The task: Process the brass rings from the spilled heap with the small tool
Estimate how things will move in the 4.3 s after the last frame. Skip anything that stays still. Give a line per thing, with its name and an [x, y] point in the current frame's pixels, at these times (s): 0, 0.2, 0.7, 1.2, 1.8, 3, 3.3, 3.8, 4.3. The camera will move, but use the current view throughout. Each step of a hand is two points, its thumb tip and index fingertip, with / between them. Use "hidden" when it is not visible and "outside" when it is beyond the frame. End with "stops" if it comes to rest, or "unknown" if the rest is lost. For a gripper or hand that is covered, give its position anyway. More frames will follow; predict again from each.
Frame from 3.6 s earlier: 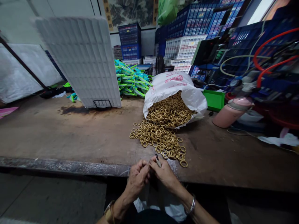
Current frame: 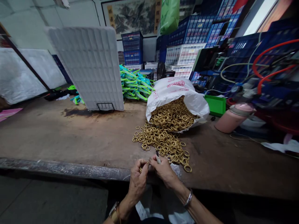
small white-handled blade tool: [158, 157] [157, 160] [158, 161] [156, 163] [151, 169] [149, 148] [146, 147] [152, 150] [153, 159]
brass ring: [149, 163] [149, 164] [150, 166] [149, 168] [148, 165] [142, 178] [140, 182] hidden hidden
brass ring: hidden hidden hidden hidden hidden hidden hidden [147, 152] [145, 161]
left hand: [148, 163]/[150, 165] [148, 164]/[149, 168] [148, 164]/[147, 169] [148, 167]/[149, 173] [148, 166]/[148, 172] [143, 168]/[145, 169] [146, 172]/[144, 170] [141, 160]/[141, 160] [147, 163]/[147, 168]
right hand: [150, 159]/[153, 164] [150, 161]/[152, 165] [151, 161]/[152, 166] [149, 162]/[151, 168] [156, 175]/[150, 172] [152, 151]/[151, 148] [148, 149]/[147, 147] [149, 151]/[148, 152] [146, 159]/[147, 163]

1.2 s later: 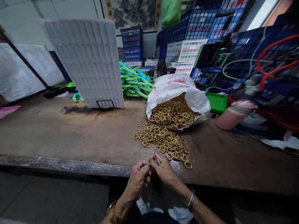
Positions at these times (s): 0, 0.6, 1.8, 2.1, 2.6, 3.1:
small white-handled blade tool: [157, 160] [151, 166] [149, 145] [146, 145] [153, 147] [154, 155]
brass ring: [149, 164] [149, 162] [142, 174] [141, 178] hidden hidden
brass ring: hidden hidden hidden hidden [147, 149] [146, 158]
left hand: [149, 164]/[149, 169] [149, 162]/[149, 168] [144, 164]/[146, 166] [146, 169]/[145, 167] [142, 157]/[142, 157] [148, 160]/[148, 165]
right hand: [149, 158]/[152, 164] [157, 171]/[150, 168] [152, 148]/[152, 145] [149, 146]/[147, 144] [149, 148]/[148, 149] [147, 156]/[148, 159]

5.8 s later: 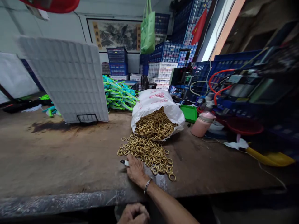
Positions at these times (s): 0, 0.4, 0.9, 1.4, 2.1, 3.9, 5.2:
small white-handled blade tool: [125, 163] [137, 160] [144, 171] [145, 172] [143, 172] hidden [139, 183]
brass ring: hidden [132, 162] [136, 175] [135, 175] [135, 177] [133, 178] [134, 182]
right hand: [130, 166]/[127, 161] [134, 162]/[132, 164] [137, 173]/[137, 175] [140, 173]/[138, 177] [137, 172]/[140, 178] unknown

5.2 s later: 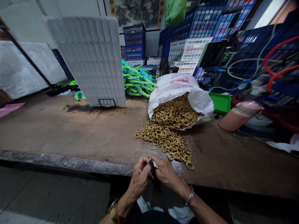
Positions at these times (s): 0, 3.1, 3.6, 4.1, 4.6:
small white-handled blade tool: [154, 164] [158, 153] [159, 157] [153, 166] [154, 155]
brass ring: hidden [149, 159] [150, 164] [150, 165] [154, 168]
left hand: [152, 163]/[150, 166] [148, 158]/[149, 165] [147, 162]/[149, 169] [148, 163]/[147, 169] [150, 166]/[154, 175]
right hand: [156, 167]/[152, 167] [151, 155]/[152, 161] [152, 157]/[151, 163] [157, 172]/[150, 169] [161, 160]/[155, 157]

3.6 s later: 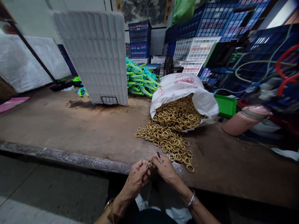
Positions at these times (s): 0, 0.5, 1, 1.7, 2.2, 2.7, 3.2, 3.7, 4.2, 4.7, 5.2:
small white-handled blade tool: [160, 158] [153, 167] [155, 156] [154, 146] [163, 155] [161, 154] [158, 156] [154, 161] [152, 162] [147, 150] [136, 135]
brass ring: [150, 164] [150, 165] [154, 168] [141, 176] hidden hidden hidden hidden hidden hidden hidden
brass ring: hidden hidden hidden hidden [154, 156] [152, 159] [151, 160] [150, 159] [149, 161] [148, 166] [130, 176]
left hand: [148, 162]/[148, 169] [148, 163]/[147, 169] [150, 166]/[153, 176] [144, 161]/[144, 167] [150, 156]/[150, 154] [152, 159]/[154, 163] [150, 159]/[149, 165] [147, 158]/[147, 163] [148, 160]/[146, 166] [145, 165]/[148, 173] [133, 162]/[135, 162]
right hand: [152, 157]/[151, 163] [156, 172]/[150, 169] [161, 161]/[156, 157] [160, 148]/[157, 145] [155, 153]/[157, 158] [154, 153]/[155, 159] [150, 155]/[154, 160] [155, 163]/[152, 165] [156, 168]/[150, 165] [152, 154]/[148, 152] [141, 136]/[138, 133]

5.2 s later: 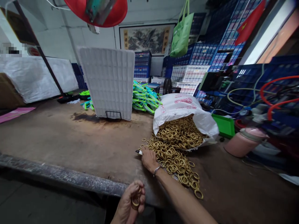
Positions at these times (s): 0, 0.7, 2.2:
small white-handled blade tool: [139, 152] [164, 180] [160, 176]
brass ring: hidden [157, 177] [164, 190]
left hand: [139, 184]/[141, 184] [156, 177]/[155, 181] [162, 188]/[161, 197]
right hand: [145, 153]/[142, 150] [157, 179]/[157, 183] [167, 182]/[161, 177]

